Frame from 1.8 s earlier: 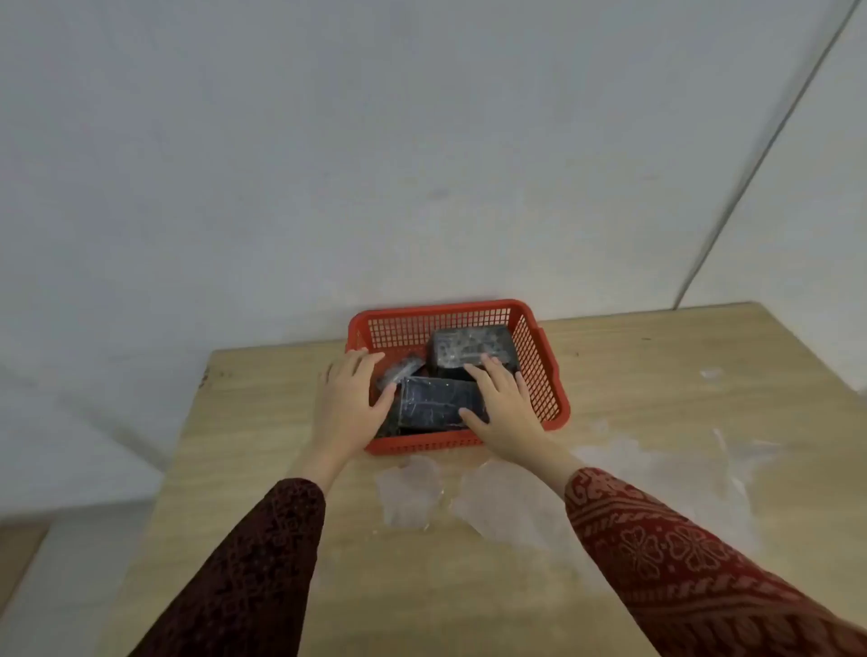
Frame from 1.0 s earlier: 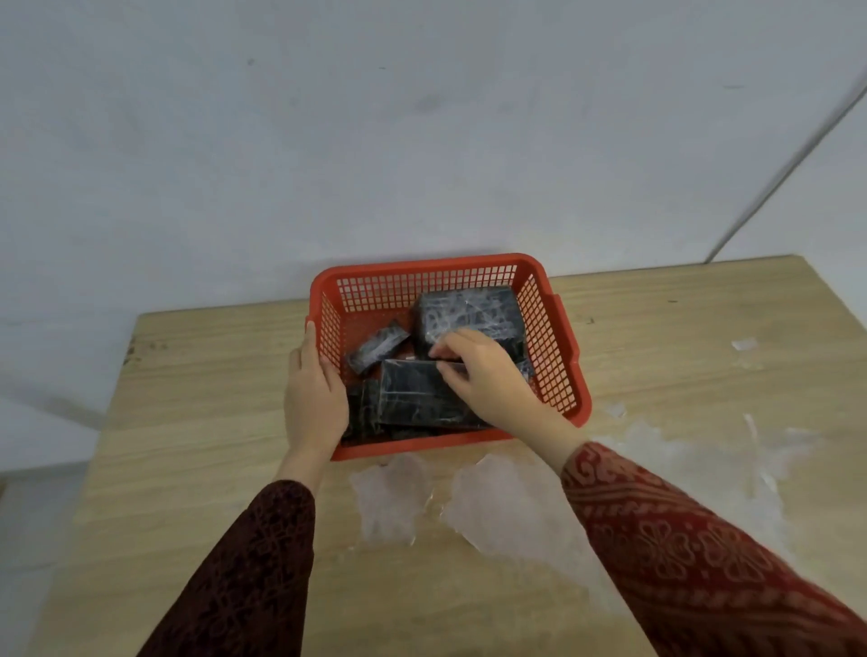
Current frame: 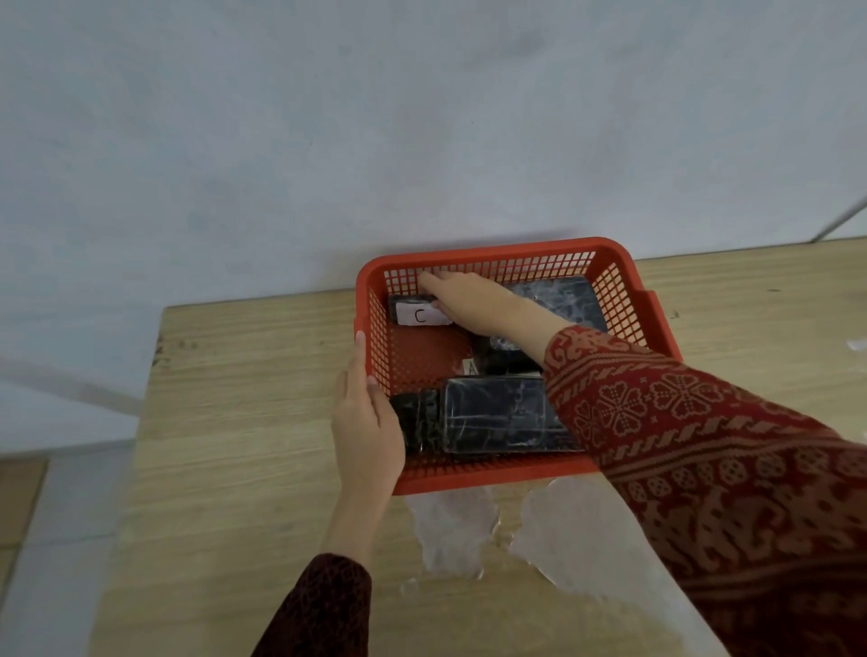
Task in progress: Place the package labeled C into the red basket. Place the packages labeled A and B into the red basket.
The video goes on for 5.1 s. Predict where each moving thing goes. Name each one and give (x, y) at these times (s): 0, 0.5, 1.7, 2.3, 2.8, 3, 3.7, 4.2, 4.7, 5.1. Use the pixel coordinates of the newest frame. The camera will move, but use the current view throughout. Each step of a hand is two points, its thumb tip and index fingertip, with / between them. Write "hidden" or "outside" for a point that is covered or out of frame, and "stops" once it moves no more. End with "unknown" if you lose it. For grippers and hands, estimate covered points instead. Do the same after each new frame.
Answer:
small greenish-black package labeled C: (419, 420) (419, 420) (434, 346) (433, 359) (425, 371) (419, 379) (430, 351) stops
long flat black package labeled A: (518, 415) (518, 415) (518, 415) (518, 415) (518, 415) (518, 415) (518, 415) (571, 396) (771, 484) (764, 533)
left hand: (371, 379)/(358, 334) (371, 373)/(359, 330) (367, 374)/(357, 330) (367, 373)/(355, 329) (367, 374)/(356, 330) (367, 373)/(355, 330) (369, 374)/(358, 330) (446, 392)/(431, 363) (541, 483)/(523, 463) (538, 482)/(521, 459)
right hand: (437, 302)/(424, 282) (416, 349)/(409, 325) (456, 346)/(448, 337) (427, 380)/(454, 358) (450, 366)/(411, 357) (441, 394)/(418, 358) (457, 403)/(469, 367) (580, 398)/(575, 343) (780, 467)/(758, 468) (732, 445)/(731, 422)

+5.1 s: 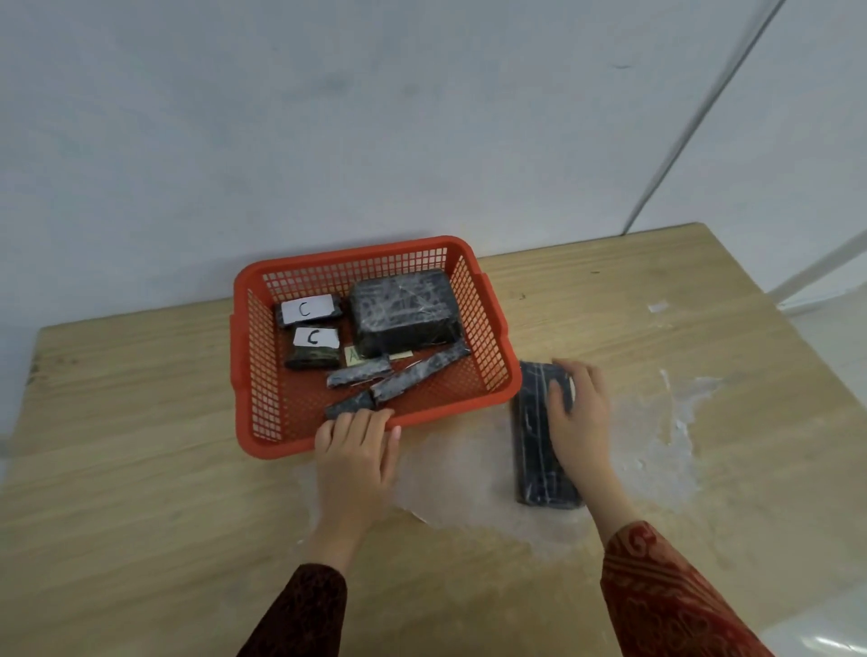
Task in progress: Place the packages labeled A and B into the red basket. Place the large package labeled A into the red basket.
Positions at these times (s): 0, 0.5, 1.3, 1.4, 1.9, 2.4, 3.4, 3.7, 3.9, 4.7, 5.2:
small narrow black package labeled A: (358, 373) (352, 375) (318, 373) (310, 372) stops
small short black package labeled A: (349, 404) (349, 404) (349, 404) (349, 404) (342, 406) (303, 404) (300, 398) stops
long thin black package labeled B: (420, 371) (420, 371) (420, 371) (420, 371) (420, 371) (420, 371) (397, 394) (344, 407) (329, 422) (346, 418) (346, 418)
long flat black package labeled A: (547, 433) (527, 411) stops
left hand: (391, 428)/(384, 416) (386, 426)/(386, 421) (302, 429)/(307, 443) (303, 428)/(307, 441) (301, 431)/(305, 443) (302, 430)/(306, 443) (303, 433)/(309, 442) (303, 432)/(308, 441) (301, 432)/(305, 442) (314, 410)/(322, 418) (385, 328)/(365, 299)
right hand: (541, 381)/(540, 364) (372, 375)/(359, 365) (323, 373)/(313, 357) (314, 375)/(305, 357) (350, 420)/(343, 403) (312, 392)/(322, 380) (422, 391)/(410, 381) (375, 415)/(363, 400) (358, 419)/(339, 415) (376, 350)/(370, 334) (417, 335)/(454, 292)

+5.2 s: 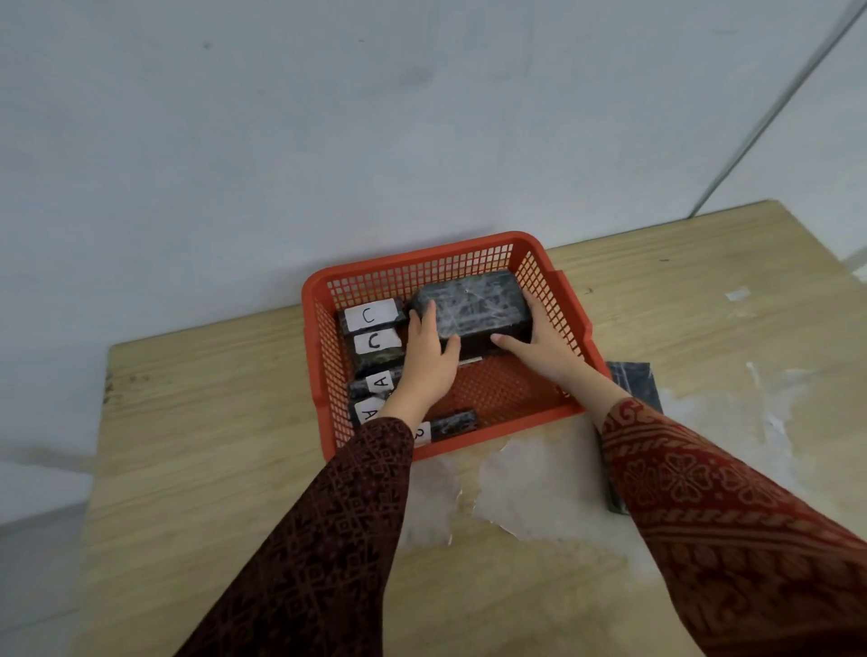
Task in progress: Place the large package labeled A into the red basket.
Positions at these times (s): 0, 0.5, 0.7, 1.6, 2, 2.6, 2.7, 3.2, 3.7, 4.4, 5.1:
large thick black package labeled A: (470, 312) (479, 316) (475, 333) (443, 369) (449, 373) (478, 318) (478, 310) (479, 297) (488, 299) stops
long flat black package labeled A: (633, 398) (633, 398) (633, 398) (633, 398) (633, 398) (633, 398) (633, 398) (633, 398) (649, 445) (740, 434) (509, 375)
left hand: (457, 334)/(431, 303) (405, 283)/(409, 285) (418, 310)/(425, 299) (405, 341)/(384, 323) (417, 370)/(417, 364) (424, 333)/(409, 326) (448, 330)/(413, 308) (460, 334)/(437, 305) (657, 454)/(664, 433) (735, 474)/(732, 417) (395, 345)/(435, 346)
right hand: (490, 339)/(523, 291) (506, 327)/(512, 281) (513, 293)/(508, 279) (448, 319)/(454, 295) (473, 314)/(480, 299) (538, 316)/(545, 300) (523, 323)/(536, 298) (503, 352)/(506, 311) (648, 399)/(660, 366) (735, 375)/(709, 354) (553, 378)/(541, 372)

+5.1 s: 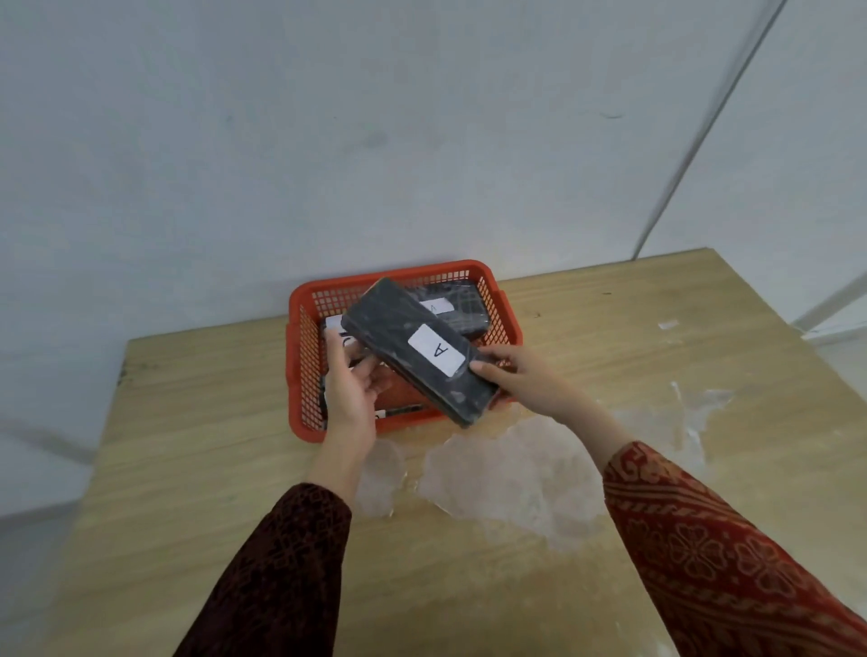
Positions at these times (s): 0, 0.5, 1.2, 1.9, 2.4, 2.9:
long flat black package labeled A: (423, 351) (423, 388) (438, 366) stops
left hand: (343, 328)/(378, 334) (416, 341)/(425, 339) (397, 370)/(387, 370) (407, 384)/(391, 356) (406, 393)/(392, 362) (426, 392)/(410, 380)
right hand: (470, 365)/(462, 361) (462, 326)/(460, 303) (485, 355)/(497, 338) (474, 369)/(482, 348) (456, 375)/(471, 366) (449, 387)/(465, 373)

